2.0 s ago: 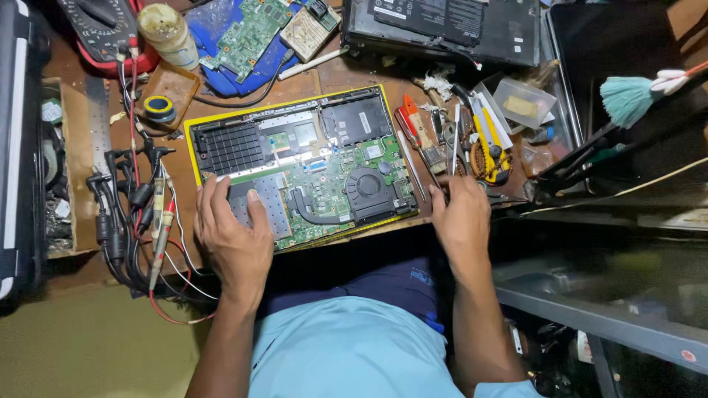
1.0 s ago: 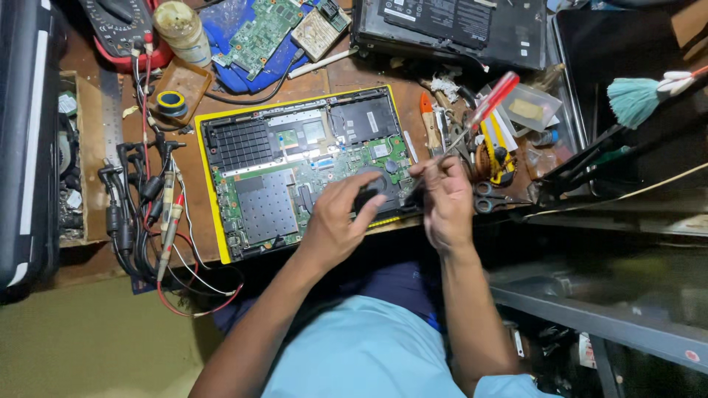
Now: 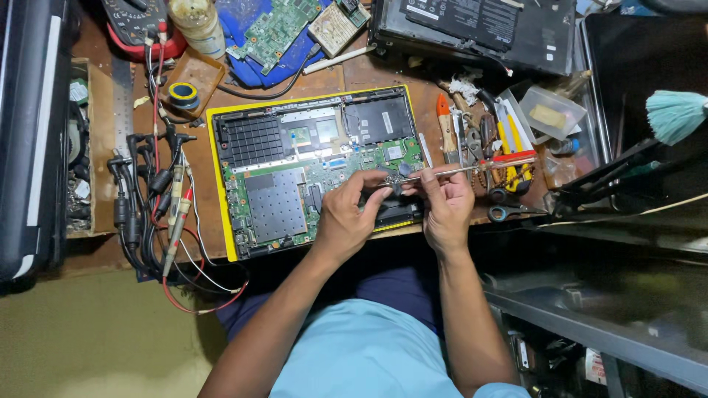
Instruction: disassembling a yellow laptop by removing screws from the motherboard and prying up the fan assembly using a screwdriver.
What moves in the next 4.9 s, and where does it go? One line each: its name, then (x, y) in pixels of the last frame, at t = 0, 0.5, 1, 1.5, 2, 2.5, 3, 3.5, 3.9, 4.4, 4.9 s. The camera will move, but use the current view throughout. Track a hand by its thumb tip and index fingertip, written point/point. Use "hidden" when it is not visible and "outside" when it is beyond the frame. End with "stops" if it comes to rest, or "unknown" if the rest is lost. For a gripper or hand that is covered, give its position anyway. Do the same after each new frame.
red-handled screwdriver: (473, 167) (475, 170) (473, 172) (473, 172) (471, 175) (507, 185) (537, 203) (515, 168) (493, 163) (474, 154) (487, 147)
left hand: (391, 190)/(387, 175) (391, 191)/(386, 176) (391, 192)/(384, 175) (393, 193)/(388, 176) (391, 192)/(395, 187) (394, 171)/(400, 166) (415, 174)/(421, 172) (404, 185)/(409, 162) (409, 191)/(416, 169) (428, 179)/(430, 177) (452, 181)/(454, 172)
right hand: (428, 171)/(430, 174) (426, 174)/(429, 178) (425, 175)/(425, 179) (420, 176)/(421, 180) (412, 180)/(414, 183) (463, 173)/(462, 173) (478, 183)/(479, 188) (454, 179)/(459, 183) (443, 175)/(453, 184) (434, 170)/(464, 196) (478, 145)/(499, 137)

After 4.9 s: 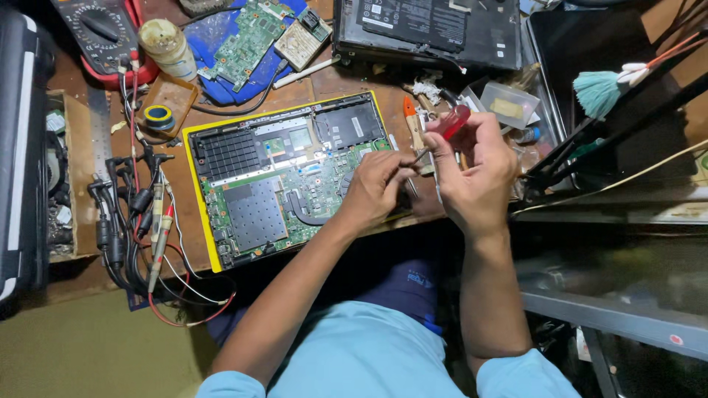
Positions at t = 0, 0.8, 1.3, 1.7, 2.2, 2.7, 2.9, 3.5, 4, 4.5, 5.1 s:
red-handled screwdriver: (438, 135) (447, 140) (444, 143) (443, 142) (434, 134) (433, 132) (417, 139) (487, 146) (476, 148) (472, 148) (476, 160)
left hand: (416, 172)/(418, 164) (428, 169)/(427, 161) (407, 176)/(427, 164) (407, 179)/(416, 183) (415, 166)/(414, 177) (406, 170)/(418, 177) (402, 179)/(406, 177) (391, 181)/(393, 164) (387, 192)/(393, 183) (381, 187)/(383, 172) (371, 172)/(373, 177)
right hand: (428, 133)/(446, 124) (423, 124)/(454, 132) (429, 141)/(437, 126) (423, 141)/(437, 104) (416, 139)/(434, 115) (421, 130)/(441, 130) (405, 143)/(416, 139) (430, 158)/(428, 158) (424, 163)/(422, 163) (423, 160)/(420, 162) (430, 160)/(427, 163)

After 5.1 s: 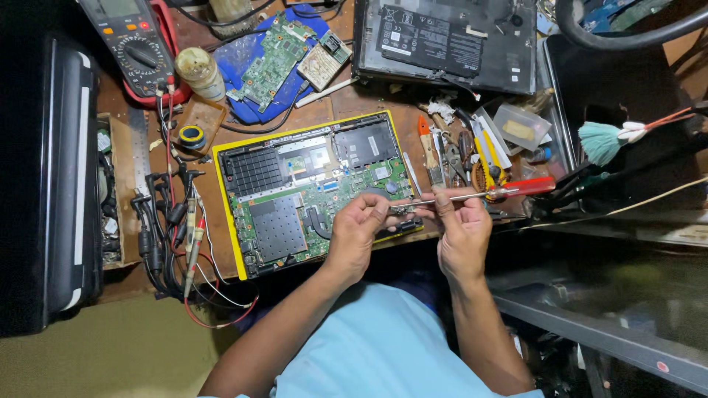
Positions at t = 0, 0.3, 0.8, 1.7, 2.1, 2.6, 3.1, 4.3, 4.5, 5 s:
red-handled screwdriver: (485, 193) (497, 209) (495, 211) (482, 200) (477, 203) (451, 194) (467, 199) (460, 214) (459, 209) (493, 186)
left hand: (386, 200)/(387, 204) (380, 199)/(386, 203) (379, 197)/(386, 202) (386, 209)/(388, 194) (388, 211)/(393, 198) (433, 210)/(429, 213) (442, 220)/(447, 205) (426, 228)/(433, 232) (423, 227)/(425, 229) (400, 224)/(414, 200)
right hand: (441, 191)/(438, 193) (449, 199)/(446, 201) (446, 200)/(443, 202) (429, 207)/(432, 209) (430, 210)/(432, 214) (421, 212)/(435, 202) (446, 192)/(479, 194) (436, 216)/(440, 205) (439, 207)/(453, 200) (486, 183)/(489, 170)

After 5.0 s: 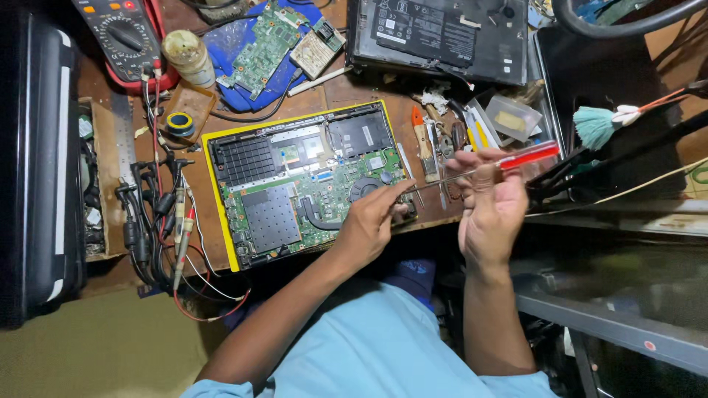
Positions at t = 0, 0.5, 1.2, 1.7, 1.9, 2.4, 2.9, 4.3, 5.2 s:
red-handled screwdriver: (491, 168) (468, 174) (478, 183) (485, 197) (505, 199) (510, 204) (490, 191) (449, 191) (459, 197)
left hand: (397, 209)/(411, 185) (390, 204)/(386, 185) (398, 197)/(392, 186) (387, 175)/(394, 175) (384, 176)/(394, 178) (390, 178)/(401, 182) (373, 180)/(377, 155) (401, 212)/(423, 207) (426, 201)/(435, 204)
right hand: (484, 164)/(487, 152) (424, 182)/(430, 178) (419, 183)/(428, 186) (426, 181)/(432, 185) (448, 182)/(454, 187) (451, 185)/(457, 192) (431, 194)/(434, 200) (440, 199)/(441, 170) (433, 188)/(462, 177)

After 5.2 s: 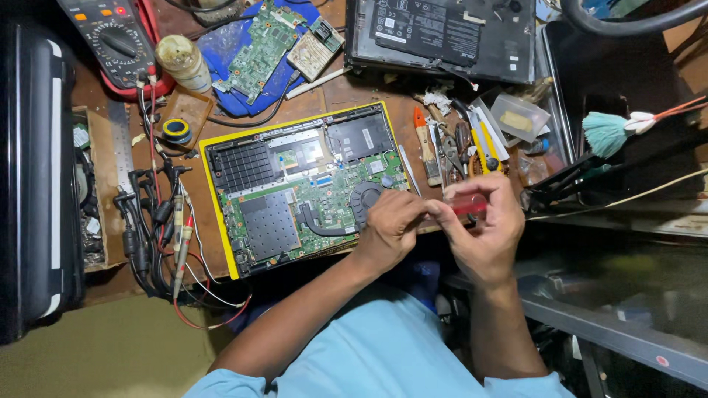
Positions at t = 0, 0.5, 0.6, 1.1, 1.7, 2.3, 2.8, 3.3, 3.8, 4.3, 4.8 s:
red-handled screwdriver: (458, 209) (454, 205) (453, 209) (449, 200) (453, 206) (398, 171) (362, 170) (362, 174) (364, 185) (360, 204) (356, 207)
left hand: (425, 210)/(435, 214) (428, 213)/(434, 207) (423, 216)/(439, 215) (427, 211)/(430, 211) (421, 221)/(428, 219) (313, 222)/(325, 193) (283, 213)/(280, 195) (286, 212)/(284, 204) (283, 211)/(283, 209) (250, 208)/(261, 205) (247, 206)/(252, 206)
right hand: (431, 200)/(461, 188) (432, 203)/(468, 197) (426, 205)/(456, 188) (434, 199)/(447, 187) (431, 197)/(445, 195) (347, 193)/(346, 183) (322, 189)/(320, 185) (320, 192)/(319, 188) (312, 200)/(312, 196) (304, 209)/(304, 206) (300, 212)/(301, 209)

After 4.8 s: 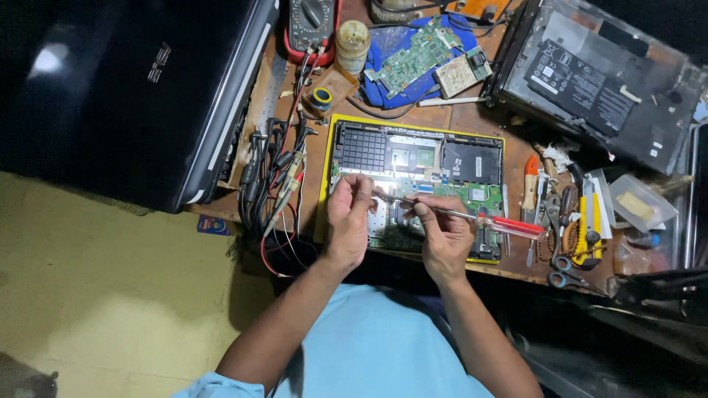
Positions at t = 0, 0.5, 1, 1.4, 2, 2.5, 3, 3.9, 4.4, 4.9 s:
red-handled screwdriver: (473, 218) (477, 224) (500, 237) (552, 245) (581, 240) (553, 238) (544, 233) (540, 235) (559, 229) (497, 233)
left hand: (367, 180)/(369, 183) (368, 181)/(370, 182) (394, 179)/(394, 182) (440, 189)/(439, 190) (466, 251)/(465, 249) (463, 255)/(462, 251) (462, 252)/(461, 249) (464, 253)/(462, 250) (456, 245)/(455, 246) (378, 219)/(385, 224)
right hand: (418, 204)/(420, 201) (418, 206)/(420, 204) (445, 210)/(446, 208) (497, 220)/(496, 217) (520, 229)/(514, 233) (497, 232)/(500, 236) (497, 230)/(506, 234) (497, 229)/(508, 229) (509, 220)/(508, 228) (448, 226)/(446, 227)

